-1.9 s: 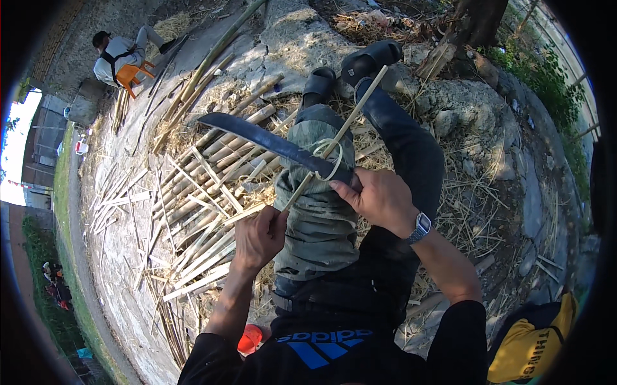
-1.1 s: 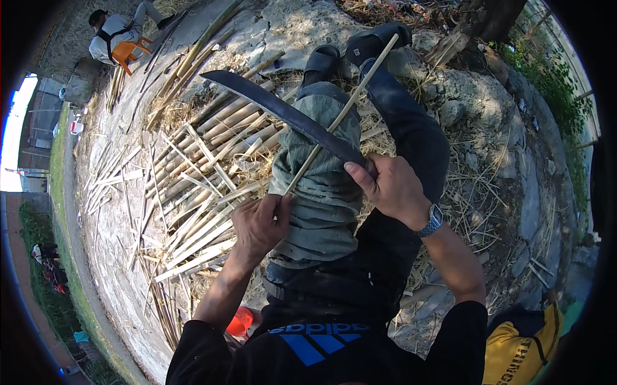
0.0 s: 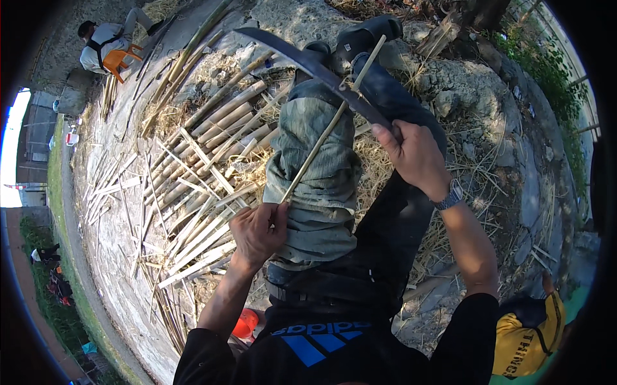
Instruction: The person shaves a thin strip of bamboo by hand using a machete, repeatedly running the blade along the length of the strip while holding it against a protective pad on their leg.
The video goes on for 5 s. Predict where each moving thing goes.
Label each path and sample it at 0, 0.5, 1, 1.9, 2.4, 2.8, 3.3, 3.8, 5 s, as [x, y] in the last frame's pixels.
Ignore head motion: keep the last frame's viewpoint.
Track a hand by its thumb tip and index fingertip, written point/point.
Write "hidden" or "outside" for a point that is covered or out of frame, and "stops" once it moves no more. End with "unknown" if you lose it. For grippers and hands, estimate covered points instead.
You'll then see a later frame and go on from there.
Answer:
machete with dark blade: [335, 84] [411, 47] [309, 113] [335, 81] [337, 71] [339, 73] [399, 58] [424, 37] [416, 70]
thin bamboo strip: [330, 128] [326, 131] [318, 136] [310, 135] [300, 146] [297, 148] [291, 142] [305, 163] [175, 118]
left hand: [285, 201]/[276, 213] [276, 202]/[267, 215] [265, 210]/[260, 219] [261, 212]/[263, 235] [252, 220]/[252, 235] [245, 220]/[238, 233] [236, 223]/[230, 234] [232, 225]/[227, 231] [189, 190]/[203, 195]
right hand: [371, 131]/[393, 150] [422, 77]/[437, 108] [367, 160]/[387, 172] [371, 118]/[388, 141] [368, 110]/[393, 133] [374, 109]/[398, 133] [414, 94]/[425, 125] [385, 80]/[403, 91] [398, 132]/[401, 127]

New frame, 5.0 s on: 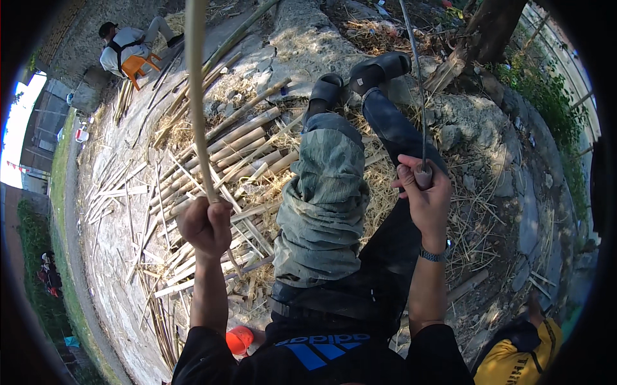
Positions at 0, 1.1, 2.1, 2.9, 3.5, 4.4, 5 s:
machete with dark blade: [422, 106] [486, 205] [498, 190] [317, 146] [419, 93] [401, 111] [305, 162]
thin bamboo strip: [200, 135] [323, 210] [343, 207] [369, 127] [375, 130] stops
left hand: [208, 205]/[219, 211] [239, 208]/[256, 195] [215, 221]/[208, 220] [270, 209]/[266, 210] [263, 212]/[259, 210] [261, 221]/[261, 215] [270, 224]/[269, 224]
right hand: [403, 163]/[406, 159] [439, 195]/[452, 200] [466, 185]/[475, 183] [357, 183]/[386, 192] [432, 135]/[433, 161] [408, 144]/[401, 162] [342, 194]/[347, 195]

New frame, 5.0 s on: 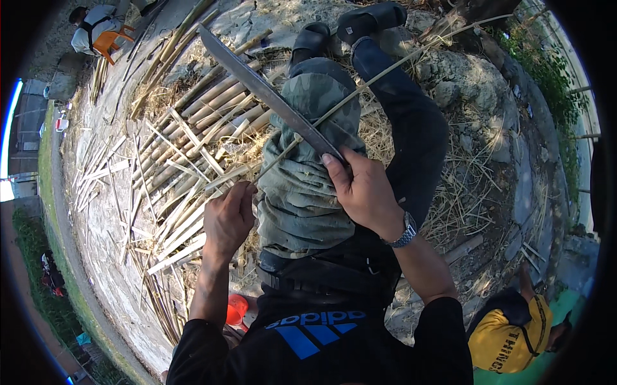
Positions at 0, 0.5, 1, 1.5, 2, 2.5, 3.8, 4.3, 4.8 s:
machete with dark blade: [287, 114] [267, 161] [282, 133] [252, 179] [410, 54] [413, 57] [298, 109] [271, 128] [274, 97]
thin bamboo strip: [371, 82] [373, 89] [351, 74] [364, 74] [369, 92] [373, 90] [367, 56] [381, 48] [405, 52]
left hand: [251, 187]/[250, 187] [262, 189]/[262, 196] [256, 191]/[258, 198] [250, 191]/[249, 191] [240, 197]/[239, 194] [242, 190]/[243, 188] [273, 174]/[273, 175] [260, 165]/[259, 160] [268, 159]/[267, 156]
right hand: [332, 149]/[338, 150] [322, 185]/[330, 189] [338, 171]/[345, 179] [307, 197]/[324, 205] [426, 99]/[413, 120] [421, 102]/[407, 125] [357, 163]/[355, 171] [343, 158]/[351, 170] [332, 157]/[338, 165]

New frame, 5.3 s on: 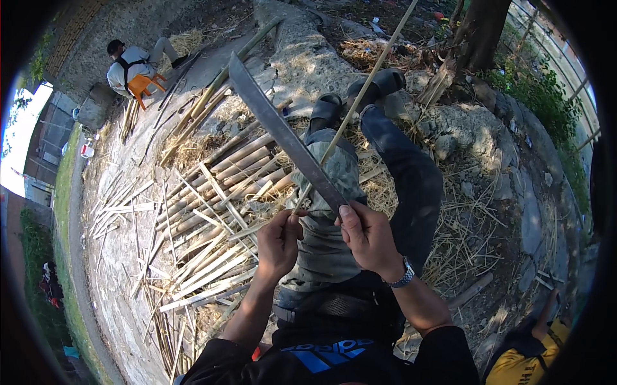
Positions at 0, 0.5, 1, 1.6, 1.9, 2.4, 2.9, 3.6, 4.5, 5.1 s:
machete with dark blade: [299, 154] [418, 117] [429, 116] [442, 121] [463, 130] [467, 153] [475, 155] [317, 162] [308, 203] [310, 185]
thin bamboo strip: [357, 102] [450, 144] [438, 162] [447, 167] [424, 179] [420, 191] [426, 191] [365, 164] [356, 150] [341, 168]
left hand: [294, 213]/[300, 212] [321, 224]/[321, 221] [285, 204]/[280, 190] [250, 196]/[251, 194] [302, 247]/[306, 237] [334, 238]/[338, 217] [220, 232]/[195, 219] [260, 260]/[259, 258] [269, 244]/[263, 234] [265, 244]/[256, 239]
right hand: [340, 210]/[339, 223] [365, 187]/[374, 185] [365, 191]/[374, 189] [375, 193]/[382, 194] [379, 181]/[392, 180] [384, 191]/[398, 188] [398, 186]/[410, 186] [347, 216]/[352, 200] [357, 231]/[368, 211] [346, 225]/[369, 222]

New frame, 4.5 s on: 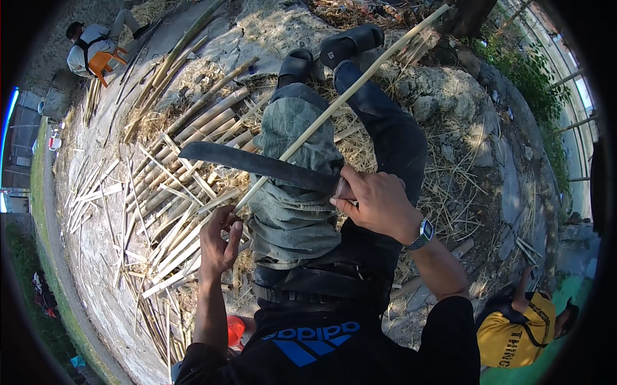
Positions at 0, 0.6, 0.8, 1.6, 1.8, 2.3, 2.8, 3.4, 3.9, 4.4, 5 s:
machete with dark blade: [280, 169] [281, 149] [278, 156] [338, 90] [284, 141] [281, 152] [282, 135] [319, 86] [298, 111] [435, 71] [360, 75]
thin bamboo strip: [333, 108] [316, 128] [322, 117] [314, 128] [322, 129] [319, 129] [315, 127] [317, 124] [314, 116] [307, 133] [293, 143]
left hand: [240, 217]/[233, 207] [235, 219]/[225, 214] [261, 189]/[251, 192] [251, 206]/[250, 205] [259, 207]/[256, 205] [258, 206]/[257, 203] [263, 198]/[261, 201] [266, 204]/[264, 209] [257, 206]/[257, 209] [236, 211]/[234, 220] [226, 220]/[224, 225]
right hand: [337, 199]/[348, 176] [324, 193]/[349, 189] [319, 195]/[345, 193] [350, 134]/[373, 148] [325, 171]/[350, 179] [323, 170]/[349, 172] [324, 170]/[352, 171] [337, 134]/[364, 150] [345, 136]/[369, 145] [427, 106]/[423, 114] [375, 127]/[391, 132]

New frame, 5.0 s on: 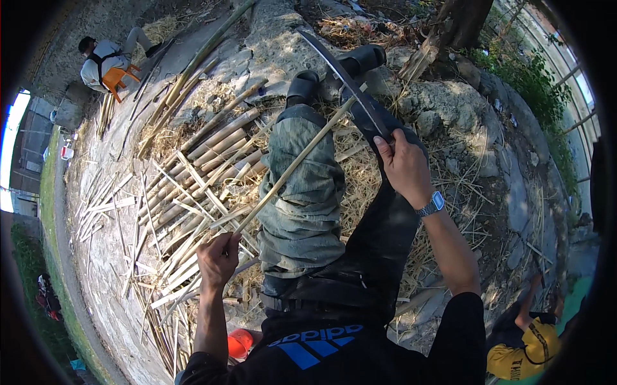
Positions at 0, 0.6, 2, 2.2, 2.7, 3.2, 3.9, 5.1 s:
machete with dark blade: [358, 94] [312, 127] [419, 62] [399, 73] [348, 103] [320, 119] [336, 115] [365, 106]
thin bamboo strip: [298, 161] [301, 159] [297, 172] [298, 161] [314, 140] [325, 128] [325, 133] [338, 130]
left hand: [235, 232]/[234, 237] [236, 229]/[233, 231] [224, 241]/[225, 245] [230, 233]/[227, 245] [248, 198]/[242, 204] [262, 168]/[252, 178] [260, 169]/[254, 177] [280, 166]/[276, 179]
right hand: [374, 142]/[390, 147] [353, 160]/[370, 159] [397, 87]/[402, 98] [393, 105]/[390, 116] [377, 141]/[372, 156] [353, 145]/[359, 157] [356, 142]/[359, 154] [378, 141]/[370, 160]

